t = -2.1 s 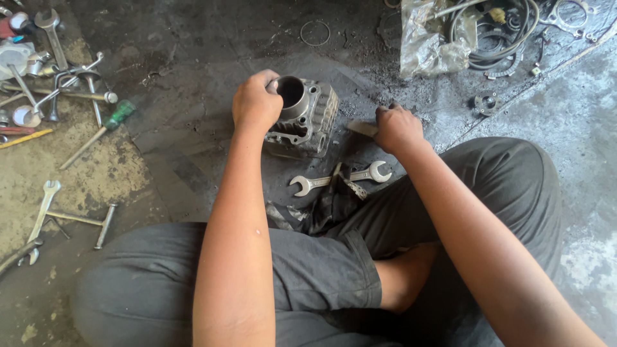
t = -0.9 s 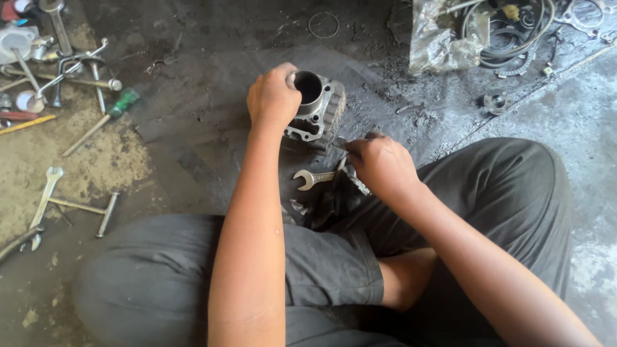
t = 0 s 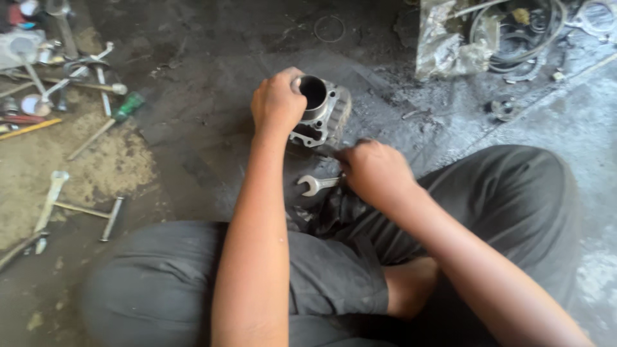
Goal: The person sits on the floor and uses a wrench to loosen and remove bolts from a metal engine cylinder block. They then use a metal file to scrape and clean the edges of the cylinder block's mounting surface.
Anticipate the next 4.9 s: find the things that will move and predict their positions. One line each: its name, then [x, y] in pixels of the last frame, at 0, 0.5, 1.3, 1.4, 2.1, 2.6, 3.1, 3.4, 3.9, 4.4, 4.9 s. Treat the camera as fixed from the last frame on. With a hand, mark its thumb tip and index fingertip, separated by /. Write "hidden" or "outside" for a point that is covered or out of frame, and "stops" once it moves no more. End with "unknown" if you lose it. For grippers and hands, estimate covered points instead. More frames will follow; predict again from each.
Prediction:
flat metal file: [332, 152] [331, 149] [337, 141] [333, 148] [336, 142] [346, 138] [346, 141] [343, 138] [347, 144] [351, 145] [346, 142]
right hand: [346, 165]/[338, 156] [340, 161]/[332, 152] [340, 151]/[335, 138] [339, 156]/[335, 145] [344, 148]/[337, 142] [351, 141]/[344, 135] [351, 147]/[342, 139] [349, 145]/[342, 139] [354, 150]/[351, 143] [353, 152]/[345, 146] [350, 148]/[343, 139]

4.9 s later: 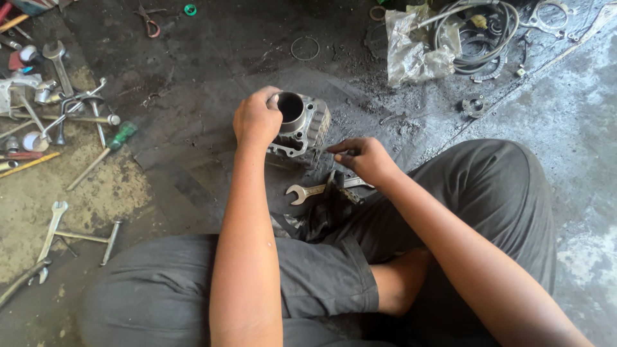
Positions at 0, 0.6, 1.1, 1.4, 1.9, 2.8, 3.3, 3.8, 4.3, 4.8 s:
flat metal file: [330, 152] [322, 149] [321, 144] [323, 145] [325, 151] [324, 165] [322, 154] [323, 161] [326, 164] [336, 155]
right hand: [334, 158]/[327, 150] [328, 155]/[323, 149] [324, 153]/[321, 144] [324, 152]/[323, 144] [327, 155]/[325, 150] [325, 172]/[323, 164] [327, 165]/[325, 161] [327, 158]/[328, 153] [333, 170]/[331, 164] [337, 166]/[332, 158]

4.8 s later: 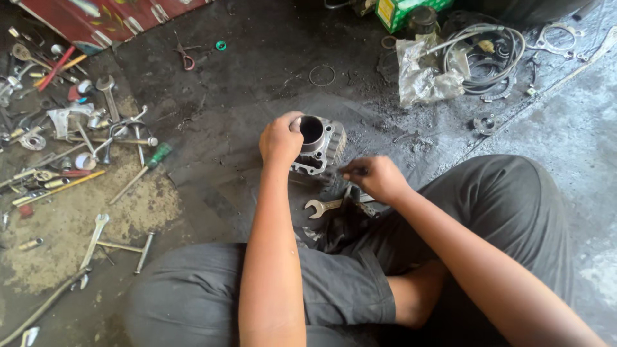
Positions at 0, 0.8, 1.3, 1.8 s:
flat metal file: [343, 172] [326, 180] [333, 169] [329, 171]
right hand: [344, 181]/[340, 174] [333, 187]/[331, 178] [341, 176]/[339, 170] [336, 176]/[333, 171]

